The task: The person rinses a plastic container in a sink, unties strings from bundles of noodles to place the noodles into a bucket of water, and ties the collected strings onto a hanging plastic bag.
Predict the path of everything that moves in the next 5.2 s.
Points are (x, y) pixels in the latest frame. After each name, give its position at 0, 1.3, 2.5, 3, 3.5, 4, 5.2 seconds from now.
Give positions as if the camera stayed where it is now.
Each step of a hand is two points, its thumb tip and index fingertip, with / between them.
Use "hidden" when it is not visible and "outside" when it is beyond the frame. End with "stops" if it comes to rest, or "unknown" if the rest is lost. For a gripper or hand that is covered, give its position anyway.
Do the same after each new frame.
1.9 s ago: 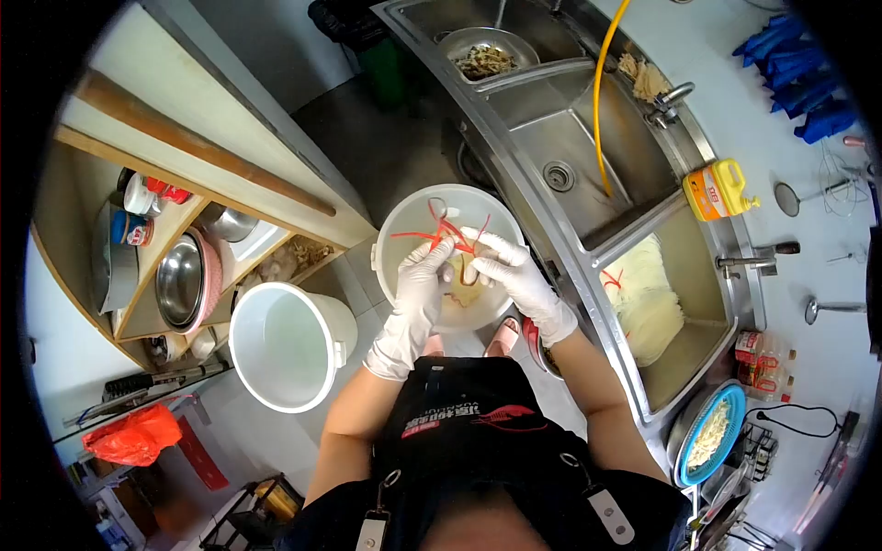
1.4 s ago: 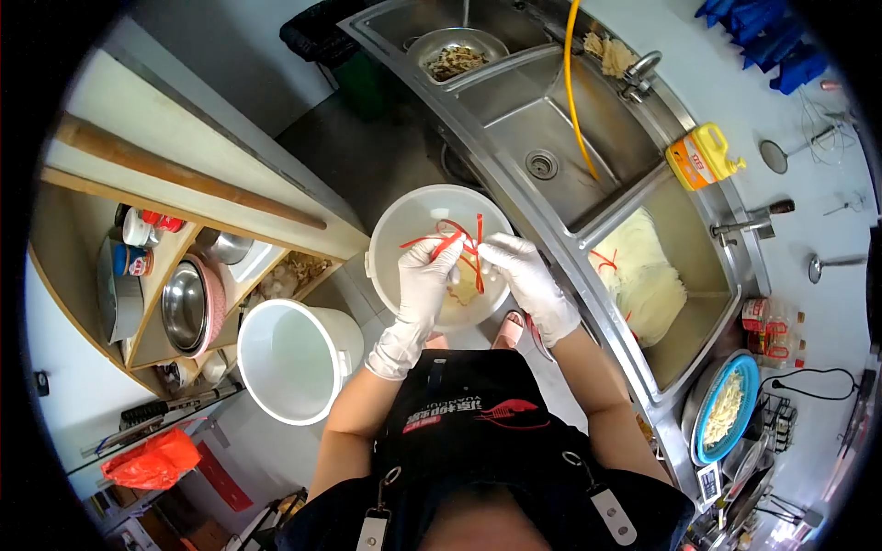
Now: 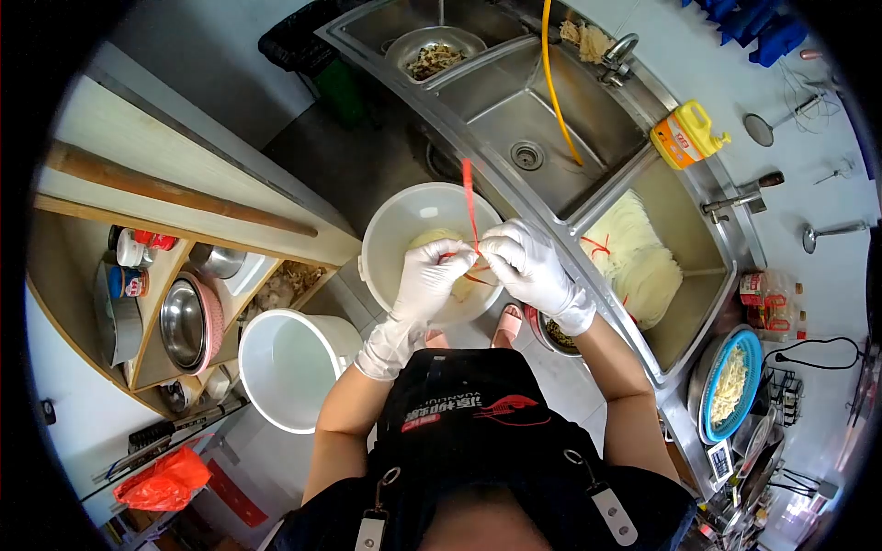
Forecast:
bunch of red strings: (473, 248) (485, 265) (583, 243) (578, 236) (588, 235) (578, 238) (572, 239)
left hand: (469, 257)/(473, 255) (465, 229)/(472, 225) (582, 250)/(583, 244) (605, 246)/(602, 244) (611, 245)/(609, 244) (607, 248)/(605, 247) (603, 247)/(602, 247)
right hand: (490, 256)/(490, 249) (530, 269)/(528, 261) (623, 255)/(620, 255) (610, 253)/(612, 251) stops

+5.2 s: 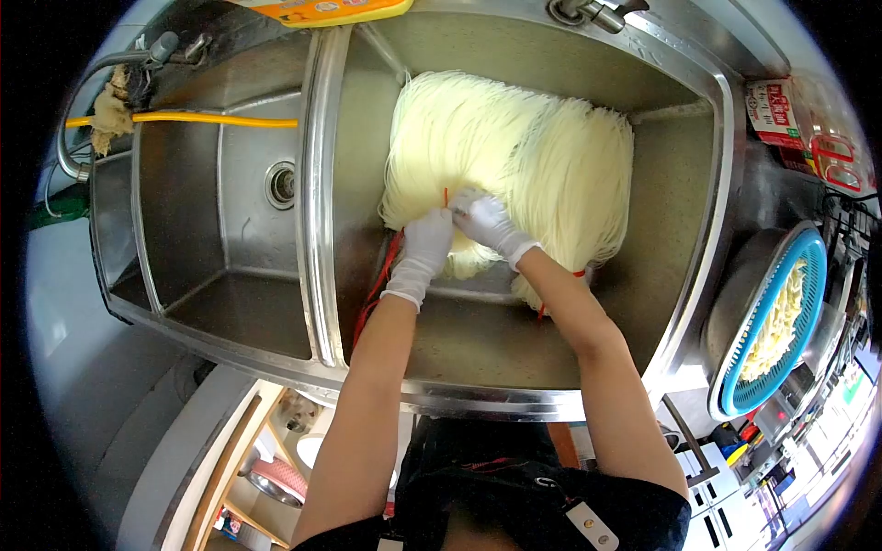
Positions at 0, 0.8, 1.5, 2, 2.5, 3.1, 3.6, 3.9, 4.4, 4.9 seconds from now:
bunch of red strings: (384, 273) (391, 258) (391, 254) (390, 251) (393, 254) (391, 250) (389, 256) stops

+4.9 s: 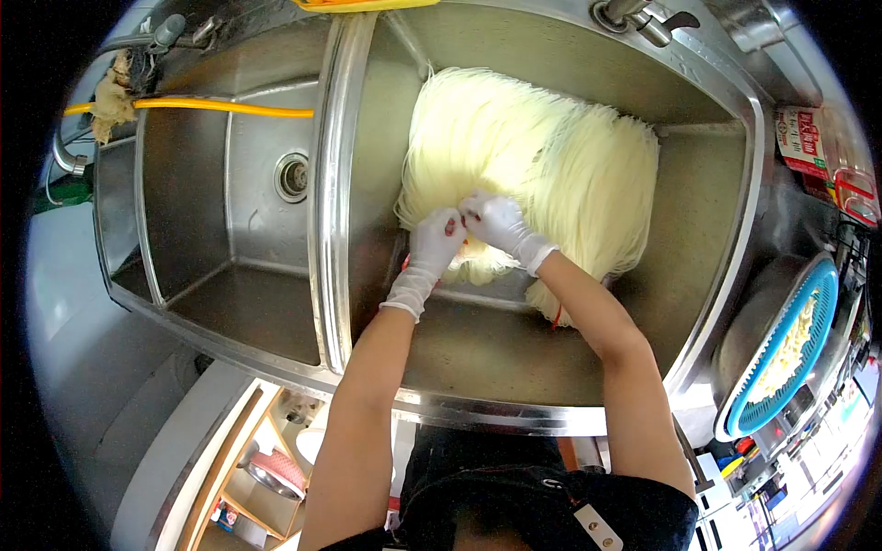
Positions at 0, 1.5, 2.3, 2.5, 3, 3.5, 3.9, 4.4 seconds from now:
bunch of red strings: (407, 262) (431, 279) (446, 313) (449, 285) (442, 272) (456, 276) (449, 287) (450, 293)
red string tie: (462, 225) (476, 210) (463, 226) (464, 227) (450, 198) (487, 196) (465, 214) (464, 214)
left hand: (459, 224)/(456, 222) (457, 220)/(453, 221) (434, 237)/(414, 254) (438, 246)/(420, 249) (442, 200)/(435, 209) (483, 184)/(473, 192) (433, 210)/(417, 235) (450, 196)/(461, 208)
right hand: (468, 213)/(468, 212) (485, 199)/(489, 197) (480, 220)/(478, 214) (476, 222)/(475, 218) (468, 204)/(466, 203) (457, 213)/(450, 203) (478, 180)/(471, 196) (493, 175)/(494, 191)

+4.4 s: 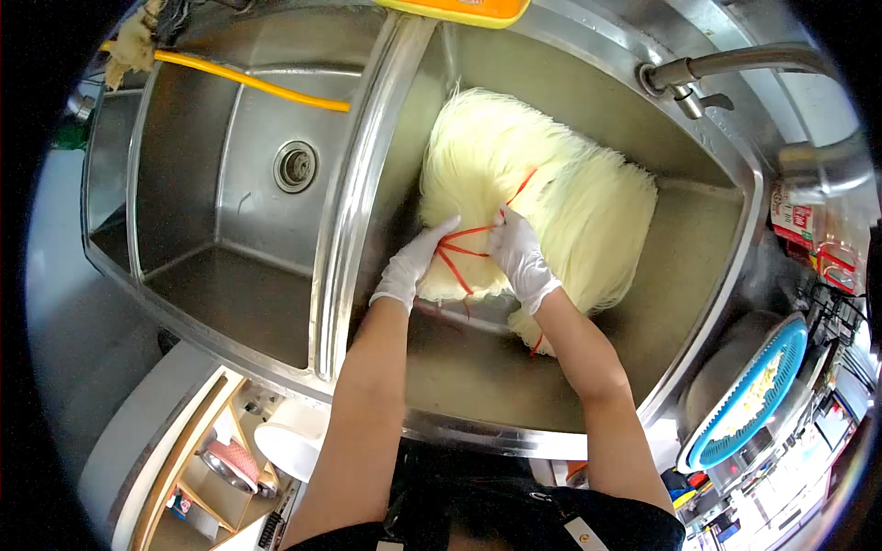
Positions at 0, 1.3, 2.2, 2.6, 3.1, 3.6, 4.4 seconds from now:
bunch of red strings: (444, 311) outside outside (305, 464) (250, 462) (206, 525) (260, 447)
large bundle of white noodles: (485, 186) (442, 503) outside (252, 429) (234, 438) hidden hidden
red string tie: (469, 237) outside outside (230, 433) (223, 471) (160, 505) hidden
left hand: (460, 217)/(464, 229) outside/(454, 524) outside (244, 434)/(269, 422) (225, 445)/(234, 444) (170, 500)/(182, 485) (226, 437)/(238, 429)
right hand: (503, 203)/(502, 220) outside outside (207, 419)/(218, 424) (201, 458)/(218, 465) (160, 522)/(160, 519) (557, 324)/(554, 315)

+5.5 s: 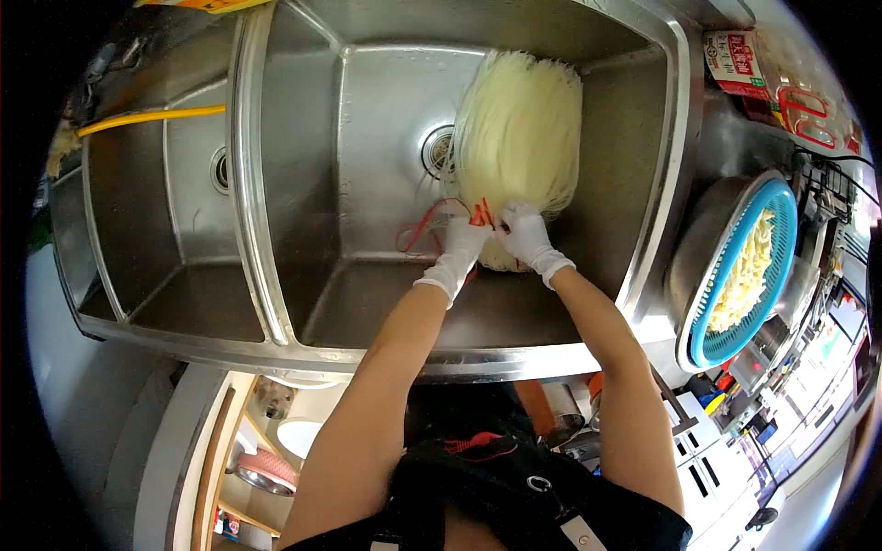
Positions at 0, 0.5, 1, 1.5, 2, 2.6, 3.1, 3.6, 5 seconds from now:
bunch of red strings: (427, 226) (429, 219) (430, 214) (435, 225) (434, 207) (433, 205) (442, 229) (421, 232) (469, 358)
small bundle of white noodles: (518, 149) (518, 149) (518, 149) (518, 149) (518, 149) (518, 149) (515, 148) (512, 150) (487, 291)
red string tie: (489, 216) (492, 225) (492, 217) (493, 215) (489, 219) (489, 222) (481, 228) (473, 227) (514, 272)
left hand: (488, 229)/(480, 231) (489, 228)/(482, 231) (488, 226)/(483, 223) (491, 226)/(484, 223) (488, 228)/(486, 223) (481, 210)/(481, 213) (441, 192)/(441, 193) (410, 188)/(414, 193) (511, 244)/(552, 232)
right hand: (502, 224)/(503, 221) (495, 225)/(498, 221) (498, 221)/(503, 217) (494, 223)/(503, 212) (495, 220)/(499, 215) (496, 217)/(500, 211) (498, 225)/(497, 213) (491, 228)/(490, 223) (546, 284)/(550, 300)

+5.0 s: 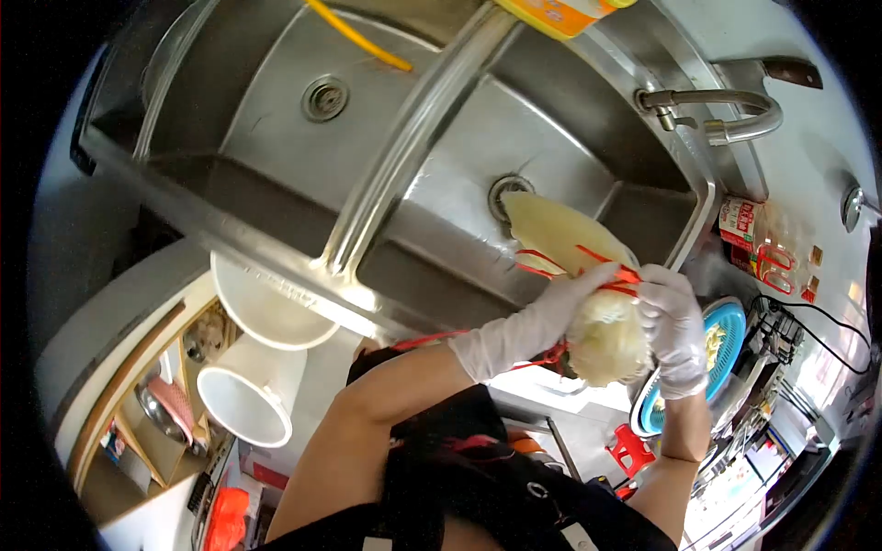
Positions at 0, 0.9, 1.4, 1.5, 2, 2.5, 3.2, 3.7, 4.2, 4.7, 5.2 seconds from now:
bunch of red strings: (535, 337) (390, 404) (393, 425) (383, 450) (375, 410) (292, 497) (282, 363) (214, 405) (200, 417) (149, 469) (160, 461)
small bundle of white noodles: (590, 287) (449, 393) (436, 450) (436, 481) (391, 431) (276, 550) (252, 302) (188, 371) hidden hidden hidden
red string tie: (617, 278) (480, 452) (477, 476) (509, 545) (412, 441) outside (265, 304) (200, 375) (201, 404) hidden hidden
left hand: (610, 267)/(619, 273) (473, 439)/(509, 407) (472, 449)/(509, 432) (481, 518)/(534, 494) (422, 421)/(443, 411) (290, 542)/(317, 538) (259, 362)/(271, 355) (202, 396)/(210, 395) (159, 400)/(162, 399) unknown
right hand: (641, 285)/(641, 293) (493, 488)/(495, 495) (477, 525)/(473, 529) outside (407, 467)/(415, 485) outside (269, 310)/(269, 295) (196, 363)/(200, 367) (200, 395)/(202, 391) (517, 224)/(520, 225) (478, 218)/(480, 219)

